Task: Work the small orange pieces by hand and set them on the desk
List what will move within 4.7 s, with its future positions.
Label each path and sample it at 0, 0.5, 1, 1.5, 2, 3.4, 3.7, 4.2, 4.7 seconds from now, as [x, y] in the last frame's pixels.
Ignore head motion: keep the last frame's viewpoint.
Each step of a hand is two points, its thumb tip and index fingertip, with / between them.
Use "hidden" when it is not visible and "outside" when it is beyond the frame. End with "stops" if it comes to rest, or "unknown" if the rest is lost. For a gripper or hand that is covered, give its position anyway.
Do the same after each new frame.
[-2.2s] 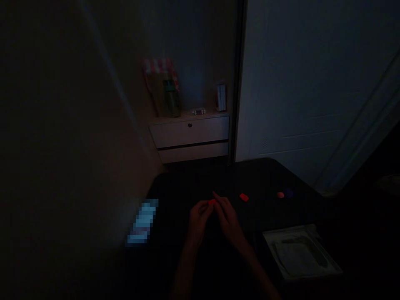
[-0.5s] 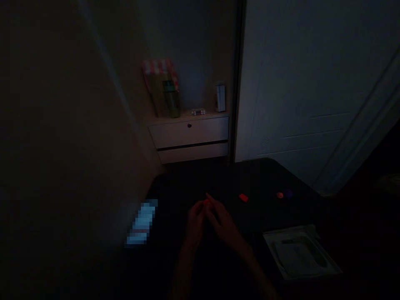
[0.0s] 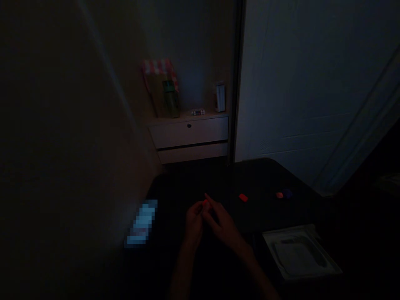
right hand: [205, 214]/[205, 195] [206, 212]/[205, 195] [211, 207]/[209, 200] [216, 203]/[213, 197] [216, 204]/[211, 198] [215, 205]/[211, 199] [215, 204]/[211, 198] [212, 207]/[209, 199] [210, 210]/[209, 198]

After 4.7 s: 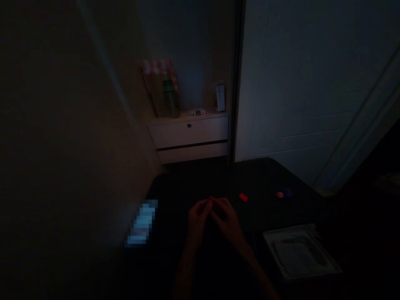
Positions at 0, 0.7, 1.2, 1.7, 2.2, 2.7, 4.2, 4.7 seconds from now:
right hand: [211, 210]/[209, 198] [211, 211]/[208, 199] [211, 211]/[209, 200] [212, 210]/[211, 199] [212, 210]/[210, 199] [216, 205]/[212, 197] [219, 200]/[218, 201] [217, 201]/[216, 200]

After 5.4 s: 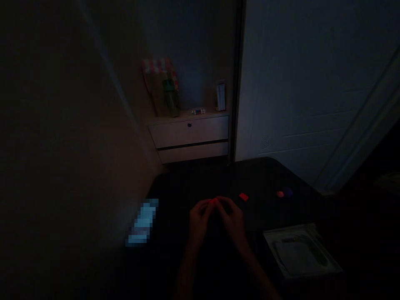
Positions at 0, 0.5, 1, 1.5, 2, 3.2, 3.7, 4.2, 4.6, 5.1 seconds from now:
right hand: [217, 201]/[216, 199] [217, 203]/[215, 200] [217, 203]/[214, 200] [217, 204]/[214, 200] [216, 203]/[214, 201] [215, 204]/[211, 201] [215, 205]/[211, 201] [211, 208]/[208, 199] [208, 211]/[207, 202] [210, 211]/[208, 203]

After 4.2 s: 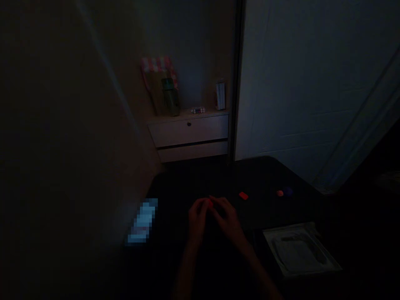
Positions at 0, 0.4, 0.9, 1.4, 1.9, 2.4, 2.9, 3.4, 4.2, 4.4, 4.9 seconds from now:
right hand: [211, 207]/[208, 198] [208, 210]/[207, 201] [210, 210]/[208, 202] [209, 210]/[208, 202] [211, 208]/[210, 201] [211, 208]/[210, 201] [213, 206]/[213, 199] [215, 203]/[213, 200] [216, 202]/[215, 202] [217, 201]/[216, 200] [215, 204]/[212, 197]

